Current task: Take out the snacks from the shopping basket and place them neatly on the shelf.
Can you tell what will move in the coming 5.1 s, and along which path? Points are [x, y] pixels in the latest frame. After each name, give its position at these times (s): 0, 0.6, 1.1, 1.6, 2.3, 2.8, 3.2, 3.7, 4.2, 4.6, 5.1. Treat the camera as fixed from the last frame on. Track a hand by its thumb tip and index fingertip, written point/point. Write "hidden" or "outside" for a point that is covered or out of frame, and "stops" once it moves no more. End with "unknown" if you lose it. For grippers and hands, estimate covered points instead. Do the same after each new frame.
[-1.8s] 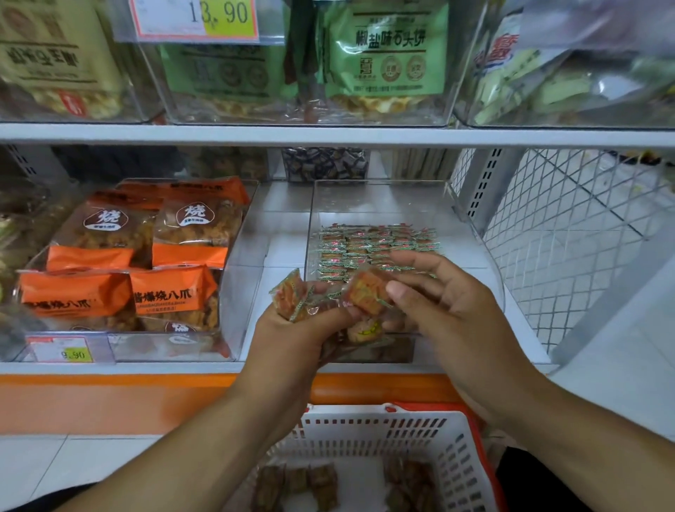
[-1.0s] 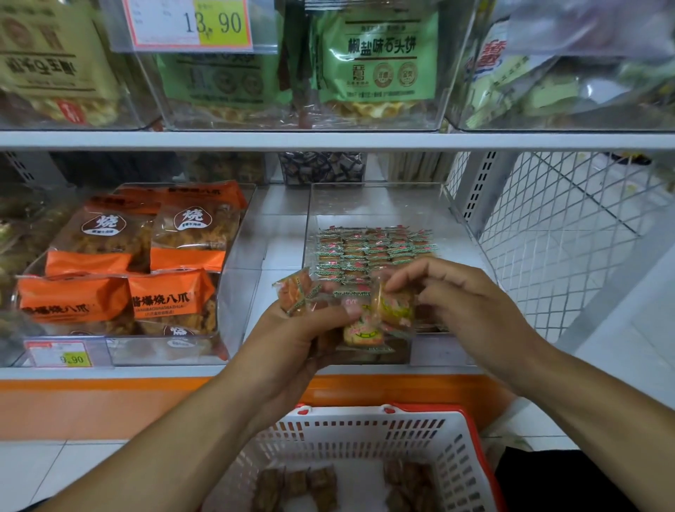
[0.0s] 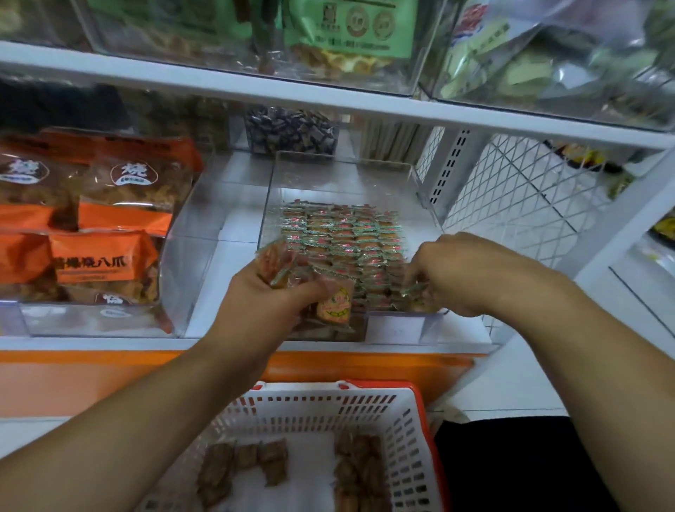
small wrapped brown snack: [334, 303] [336, 297] [353, 306] [305, 210] [292, 189] [291, 197] stops
bunch of small wrapped brown snacks: [281, 266] [286, 266] [295, 262] [246, 217] [256, 226] [241, 221] [267, 253] [286, 242] [294, 244] [294, 254] [299, 270]
left hand: [336, 285]/[329, 261] [337, 280]/[331, 256] [347, 274]/[344, 258] [313, 229]/[286, 207] [314, 242]/[302, 224] [303, 223]/[306, 231] [254, 208]/[302, 226] [272, 218]/[305, 239] [276, 219]/[306, 228] [282, 219]/[317, 244] [252, 207]/[328, 258]
right hand: [429, 286]/[395, 278] [405, 275]/[397, 268] [364, 313]/[339, 268] [300, 222]/[311, 186] [314, 199]/[303, 177] [305, 203]/[304, 171] [244, 277]/[256, 236] [330, 237]/[316, 213] [318, 267]/[326, 227] [331, 266]/[321, 231] [318, 281]/[314, 255]

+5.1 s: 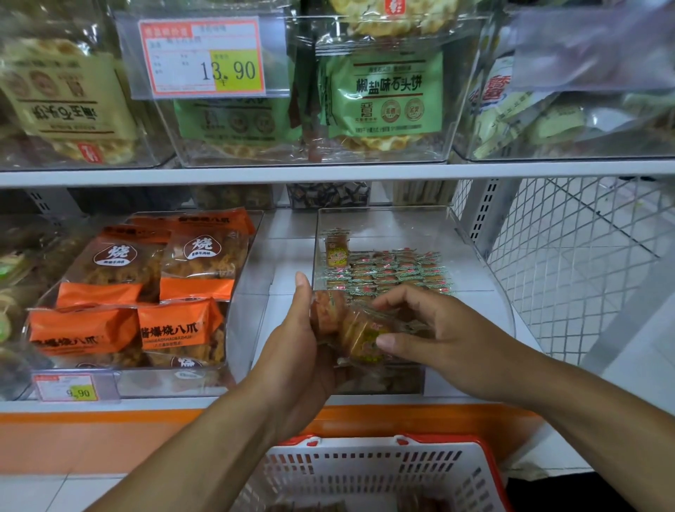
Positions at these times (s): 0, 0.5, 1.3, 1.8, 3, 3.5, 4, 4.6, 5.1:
bunch of small wrapped brown snacks: [353, 327] [376, 324] [373, 316] [367, 287] [333, 257] [336, 273] stops
left hand: [307, 272]/[380, 312] [357, 343]/[359, 283] [355, 340]/[363, 285] [355, 317]/[342, 256] [352, 332]/[337, 271] [320, 459]/[329, 467] outside outside outside
right hand: [374, 338]/[367, 312] [403, 327]/[390, 292] [389, 333]/[376, 290] [371, 311]/[362, 278] [337, 275]/[337, 233] [358, 381]/[343, 394] outside outside outside

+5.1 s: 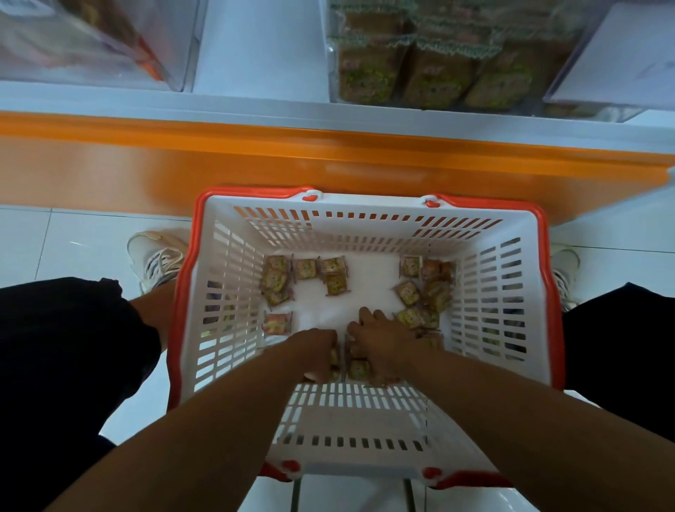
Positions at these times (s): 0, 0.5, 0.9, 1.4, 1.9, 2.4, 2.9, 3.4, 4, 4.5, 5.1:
bunch of small wrapped brown snacks: [360, 361] [364, 370] [368, 372] [362, 348] [359, 288] [424, 211] hidden hidden hidden hidden hidden
bunch of small wrapped brown snacks: [331, 362] [330, 379] [343, 371] [346, 359] [350, 312] [398, 286] [498, 102] hidden hidden hidden hidden
left hand: [322, 378]/[329, 348] [313, 387]/[324, 365] [322, 390]/[326, 383] [355, 377]/[353, 333] [337, 256]/[366, 277] [401, 182]/[465, 216] unknown
right hand: [379, 362]/[354, 326] [377, 365]/[366, 349] [385, 389]/[371, 367] [365, 368]/[361, 345] [342, 296]/[335, 279] [372, 192]/[377, 156] unknown

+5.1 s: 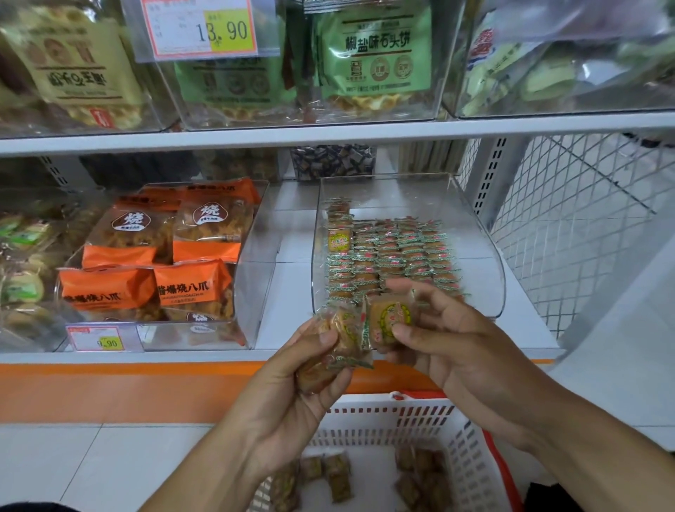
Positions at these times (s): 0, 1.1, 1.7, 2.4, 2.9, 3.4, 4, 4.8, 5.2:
bunch of small wrapped brown snacks: [390, 321] [385, 363] [403, 357] [364, 333] [366, 314] [354, 271] [345, 246] [335, 255] [335, 255]
bunch of small wrapped brown snacks: [333, 346] [337, 390] [336, 363] [302, 339] [306, 309] [294, 259] [281, 267] [287, 270] [337, 288]
left hand: [352, 360]/[350, 326] [360, 378]/[377, 353] [336, 341]/[358, 329] [354, 356]/[329, 315] [356, 325]/[339, 294] [332, 267]/[311, 245] [322, 262]/[302, 250] [284, 230]/[300, 245] [323, 275]/[359, 269]
right hand: [398, 336]/[380, 289] [391, 372]/[363, 358] [418, 375]/[387, 332] [376, 333]/[346, 326] [376, 319]/[346, 305] [353, 279]/[332, 266] [344, 263]/[368, 212] [335, 227]/[339, 191] [335, 307]/[339, 262]

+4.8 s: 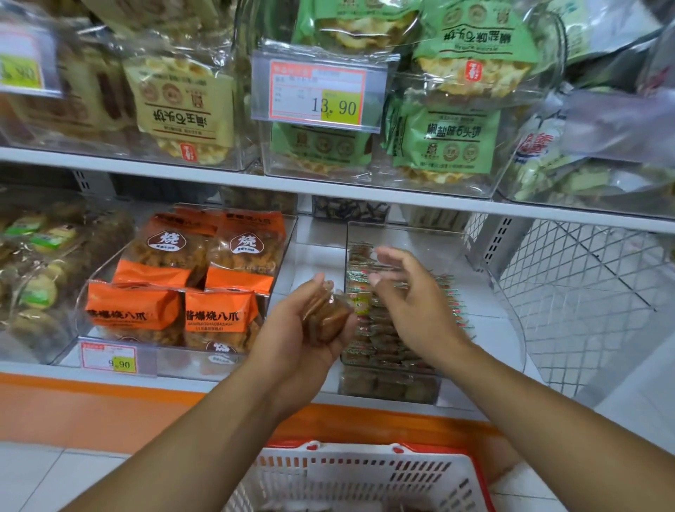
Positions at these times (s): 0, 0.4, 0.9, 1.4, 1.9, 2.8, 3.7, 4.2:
bunch of small wrapped brown snacks: [327, 316] [370, 340] [377, 337] [365, 349] [360, 352] [402, 330] [378, 266] [377, 268]
left hand: [328, 277]/[343, 293] [361, 325]/[392, 323] [360, 332]/[374, 319] [359, 328]/[383, 326] [346, 317]/[380, 325] [397, 320]/[388, 306] [378, 353]/[379, 291] [375, 356]/[378, 298]
right hand: [369, 277]/[374, 244] [371, 360]/[377, 315] [396, 347]/[399, 320] [377, 369]/[375, 339] [379, 362]/[382, 323] [396, 360]/[397, 315] [381, 269]/[387, 238] [386, 275]/[391, 242]

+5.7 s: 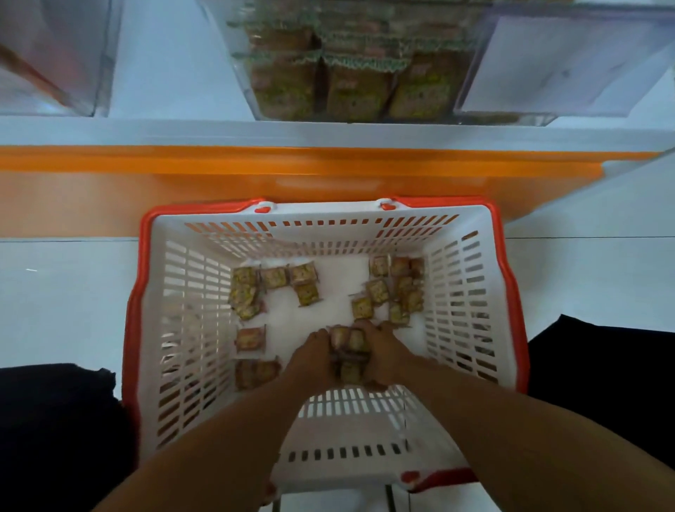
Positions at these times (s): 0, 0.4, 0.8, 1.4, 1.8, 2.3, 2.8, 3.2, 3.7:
bunch of small wrapped brown snacks: [349, 354] [341, 347] [339, 324] [361, 209] hidden hidden hidden hidden hidden
left hand: [355, 365]/[335, 341] [342, 369]/[341, 321] [331, 319]/[341, 302] unknown
right hand: [344, 360]/[346, 326] [337, 377]/[331, 331] [339, 327]/[338, 321] [306, 124]/[324, 91] unknown

